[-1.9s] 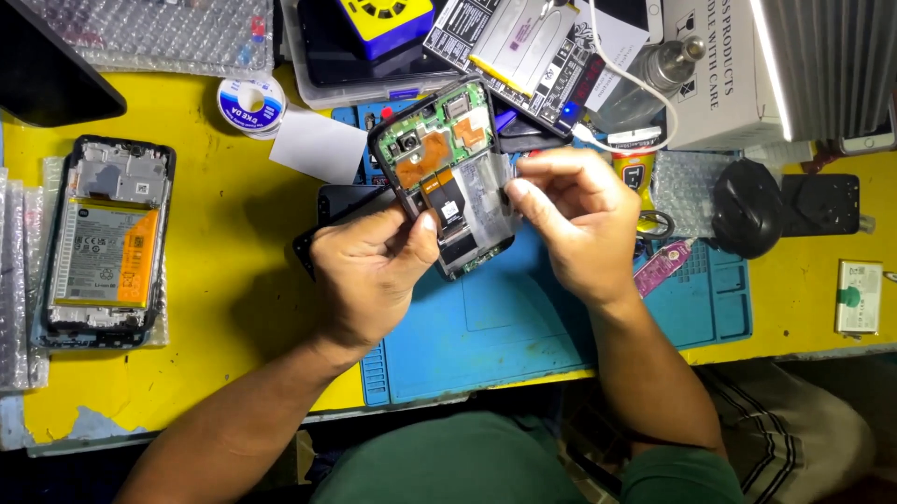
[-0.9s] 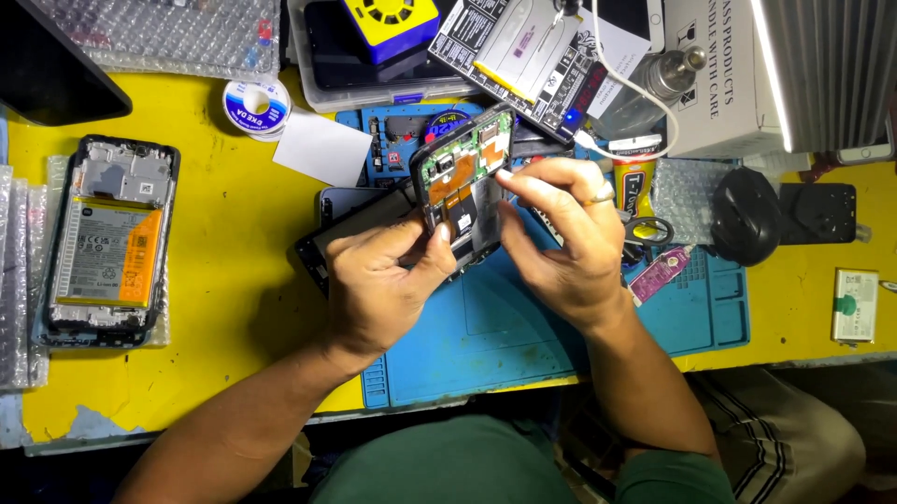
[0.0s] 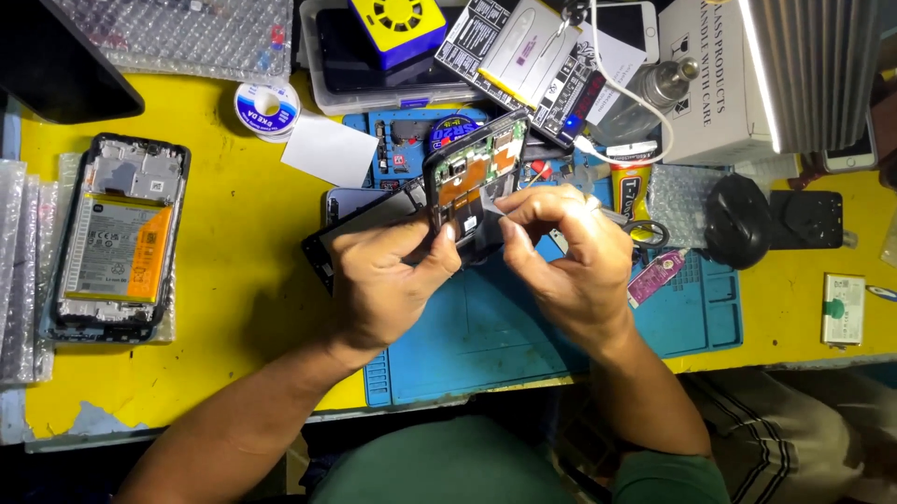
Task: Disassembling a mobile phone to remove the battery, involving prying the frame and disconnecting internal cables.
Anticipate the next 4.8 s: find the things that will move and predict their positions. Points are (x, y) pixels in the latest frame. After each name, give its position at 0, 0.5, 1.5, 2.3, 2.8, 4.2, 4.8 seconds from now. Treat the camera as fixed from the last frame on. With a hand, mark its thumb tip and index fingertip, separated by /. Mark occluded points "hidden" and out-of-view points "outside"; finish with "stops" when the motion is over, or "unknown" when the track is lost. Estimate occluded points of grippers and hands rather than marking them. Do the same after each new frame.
opened phone with green circuit board: (475, 193) (473, 194) (480, 196) (502, 203) (506, 205) (512, 201) (509, 196)
left hand: (448, 225)/(444, 230) (443, 224)/(447, 236) (443, 221)/(456, 216) (454, 221)/(479, 203) (450, 223)/(465, 233) (473, 256)/(487, 192) (467, 244)/(479, 188)
right hand: (501, 216)/(508, 225) (492, 218)/(504, 182) (509, 214)/(528, 222) (527, 231)/(510, 227) (533, 237)/(507, 238) (533, 237)/(507, 240) (525, 232)/(503, 236)

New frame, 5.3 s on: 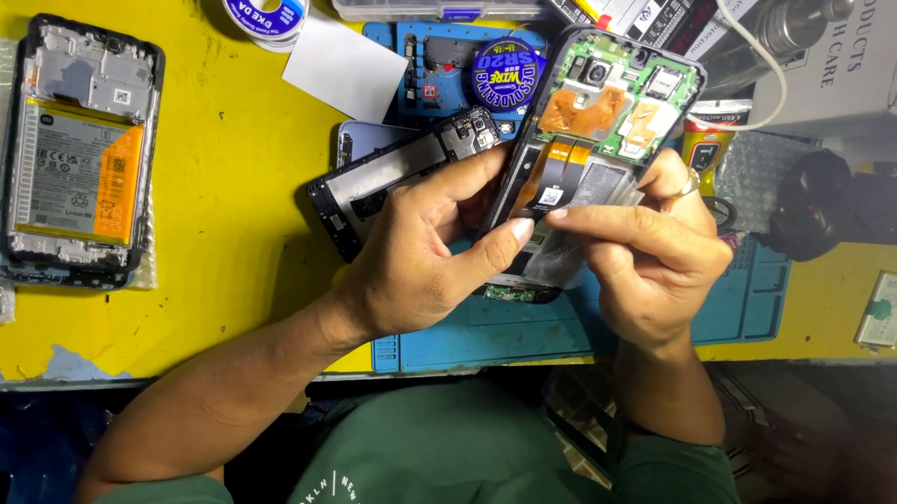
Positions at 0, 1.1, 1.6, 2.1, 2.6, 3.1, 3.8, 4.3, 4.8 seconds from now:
opened phone with green circuit board: (583, 162) (566, 171) (563, 173) (585, 185) (593, 194) stops
left hand: (529, 226)/(550, 155) (511, 196)/(507, 197) (504, 194)/(496, 208) (531, 213)/(537, 206) (540, 219)/(548, 196) (541, 218)/(551, 191) (542, 225)/(545, 216) (540, 228)/(544, 219) (549, 239)/(560, 196)
right hand: (592, 211)/(564, 213) (572, 216)/(548, 210) (569, 213)/(547, 210) (566, 216)/(626, 128) (563, 208)/(583, 162) (567, 201)/(576, 168) (570, 204)/(570, 181) (571, 205)/(569, 184) (578, 200)/(576, 174)

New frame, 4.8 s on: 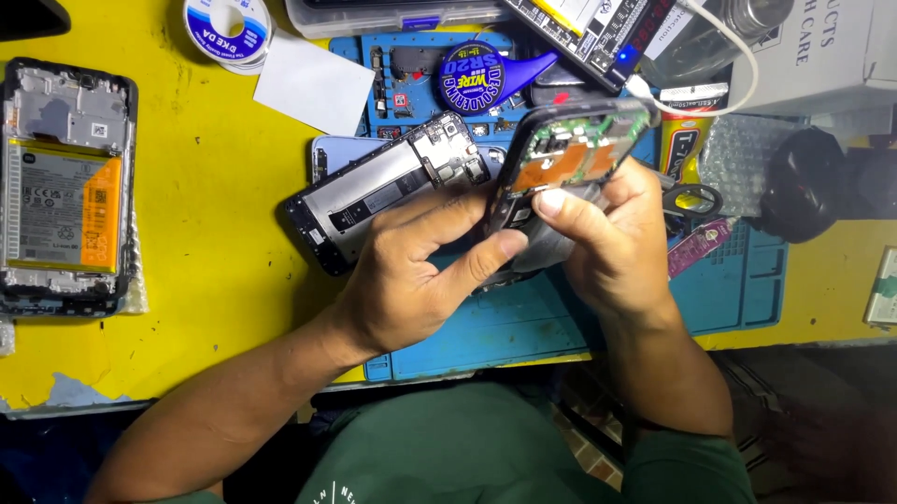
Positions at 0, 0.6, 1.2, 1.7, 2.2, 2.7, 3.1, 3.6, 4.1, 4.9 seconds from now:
opened phone with green circuit board: (561, 188) (513, 214) (521, 219) (516, 212) (511, 209) (516, 210) stops
left hand: (514, 239)/(523, 195) (515, 303)/(509, 144) (515, 315)/(509, 168) (525, 309)/(502, 195) (514, 307)/(481, 194) (516, 323)/(487, 152) (526, 312)/(491, 136) (527, 311)/(502, 141) (528, 308)/(500, 132) (531, 303)/(499, 127)
right hand: (544, 197)/(543, 172) (527, 230)/(571, 129) (534, 259)/(556, 255) (529, 263)/(570, 260) (529, 255)/(548, 252) (530, 254)/(553, 247) (532, 241)/(550, 231) (535, 229)/(544, 221) (534, 229)/(545, 220) (533, 223)/(542, 213)

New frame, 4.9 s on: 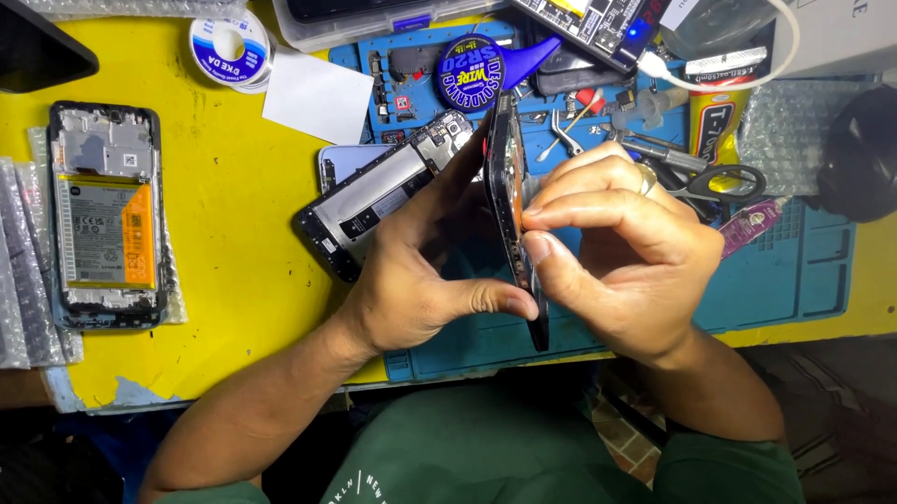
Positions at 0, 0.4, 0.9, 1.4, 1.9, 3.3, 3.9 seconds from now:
opened phone with green circuit board: (513, 217) (511, 214) (508, 216) (516, 222) (501, 209) (490, 200) (492, 201)
left hand: (529, 312)/(486, 129) (526, 313)/(508, 164) (524, 311)/(514, 170) (526, 313)/(503, 144) (521, 312)/(492, 164) (519, 308)/(492, 196) (523, 306)/(500, 225)

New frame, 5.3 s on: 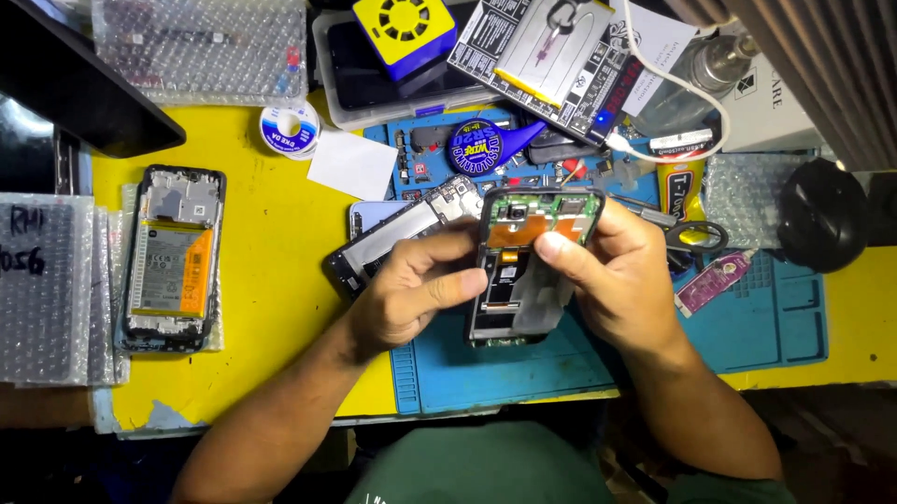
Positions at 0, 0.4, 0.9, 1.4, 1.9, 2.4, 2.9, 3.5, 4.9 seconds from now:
opened phone with green circuit board: (530, 262) (505, 270) (498, 276) (503, 264) (504, 257) (502, 255) (504, 255) (498, 261) (504, 266)
left hand: (481, 277)/(522, 245) (483, 270)/(507, 244) (486, 266)/(503, 254) (488, 264)/(503, 245) (481, 246)/(497, 214) (479, 244)/(496, 213) (481, 237)/(492, 243) (484, 247)/(482, 266) (471, 255)/(477, 270)
right hand: (544, 239)/(537, 215) (518, 257)/(516, 240) (500, 259)/(502, 242) (515, 220)/(509, 203) (518, 219)/(515, 194) (520, 219)/(517, 193) (521, 220)/(519, 195) (513, 228)/(509, 203) (517, 234)/(511, 208)

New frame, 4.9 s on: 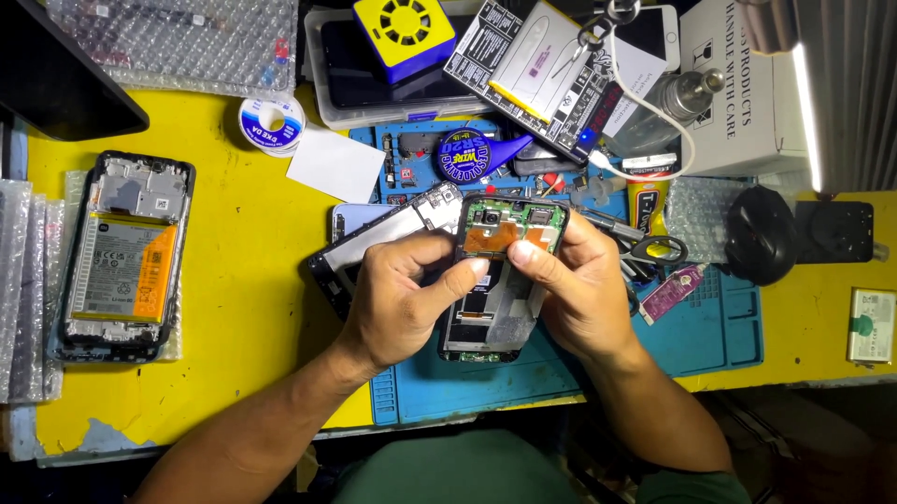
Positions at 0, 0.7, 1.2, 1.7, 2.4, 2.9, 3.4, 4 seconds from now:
opened phone with green circuit board: (500, 274) (510, 271) (521, 228) (448, 242) (463, 233) (426, 215) (439, 211) (446, 208)
left hand: (470, 262)/(472, 277) (494, 272)/(476, 291) unknown
right hand: (515, 243)/(508, 218) (525, 235)/(522, 216) (508, 251)/(506, 234) (513, 239)/(516, 218) (493, 238)/(500, 226) (464, 252)/(485, 217) (472, 251)/(498, 228) (455, 273)/(472, 274)

